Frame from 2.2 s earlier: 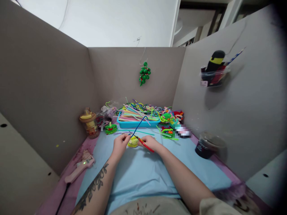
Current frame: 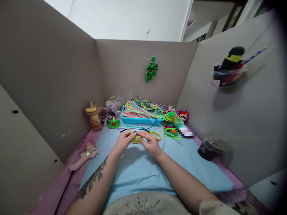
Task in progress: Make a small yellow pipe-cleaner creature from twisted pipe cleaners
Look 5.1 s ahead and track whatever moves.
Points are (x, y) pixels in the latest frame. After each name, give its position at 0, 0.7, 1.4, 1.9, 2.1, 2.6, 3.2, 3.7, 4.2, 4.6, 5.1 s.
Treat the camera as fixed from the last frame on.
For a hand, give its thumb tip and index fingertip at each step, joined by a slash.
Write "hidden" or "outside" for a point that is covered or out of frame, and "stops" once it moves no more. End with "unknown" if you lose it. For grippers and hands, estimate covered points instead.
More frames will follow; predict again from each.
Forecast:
short dark blue pipe cleaner piece: (136, 133) (138, 132) (138, 135) (139, 137) (140, 138) (140, 139) (139, 136) (138, 138) (138, 137) (139, 135) (139, 133)
left hand: (137, 134)/(135, 138) (138, 133)/(136, 138) (139, 136)/(137, 139) (140, 138)/(137, 142) (140, 140)/(137, 144) (140, 141)/(138, 145) (139, 138)/(137, 142) (139, 139)/(136, 143) (139, 139)/(137, 143) (140, 136)/(136, 140) (139, 135)/(138, 138)
right hand: (139, 139)/(136, 134) (141, 135)/(141, 131) (142, 135)/(138, 135) (140, 137)/(140, 137) (140, 139)/(141, 137) (140, 141)/(141, 139) (140, 137)/(140, 137) (139, 138)/(138, 138) (139, 138)/(138, 139) (142, 136)/(140, 134) (140, 136)/(141, 134)

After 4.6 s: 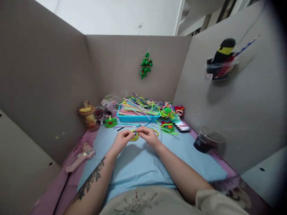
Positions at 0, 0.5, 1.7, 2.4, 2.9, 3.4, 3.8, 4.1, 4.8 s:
short dark blue pipe cleaner piece: (135, 133) (135, 131) (135, 131) (138, 137) (138, 136) (128, 130) (120, 124) (120, 124) (122, 124)
pink hot glue gun: (81, 158) (81, 158) (81, 158) (78, 156) (73, 143) (131, 99) (150, 114) (141, 121) (139, 124)
right hand: (138, 133)/(136, 132) (136, 133)/(137, 132) (136, 133)/(138, 133) (67, 186)/(69, 170) (67, 156)/(68, 153) (126, 108)/(124, 105) (146, 124)/(148, 121) (140, 130)/(143, 127) (139, 130)/(136, 128)

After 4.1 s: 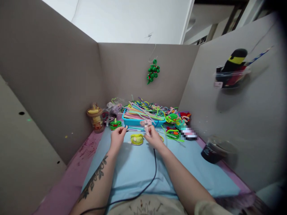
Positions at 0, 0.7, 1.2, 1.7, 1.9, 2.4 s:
pink hot glue gun: (147, 125) (145, 128) (147, 129) (145, 132) stops
right hand: (146, 135)/(149, 131) (145, 134)/(142, 132) (143, 134)/(141, 133) (139, 139)/(138, 132) stops

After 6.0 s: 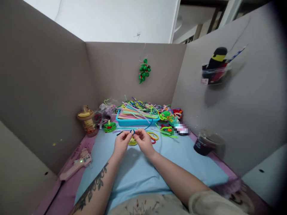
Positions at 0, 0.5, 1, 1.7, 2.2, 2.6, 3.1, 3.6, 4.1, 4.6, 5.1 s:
left hand: (133, 134)/(133, 134) (136, 136)/(135, 137) (135, 137)/(136, 137) (135, 138)/(136, 138) (134, 139)/(137, 138) (134, 139)/(135, 139) stops

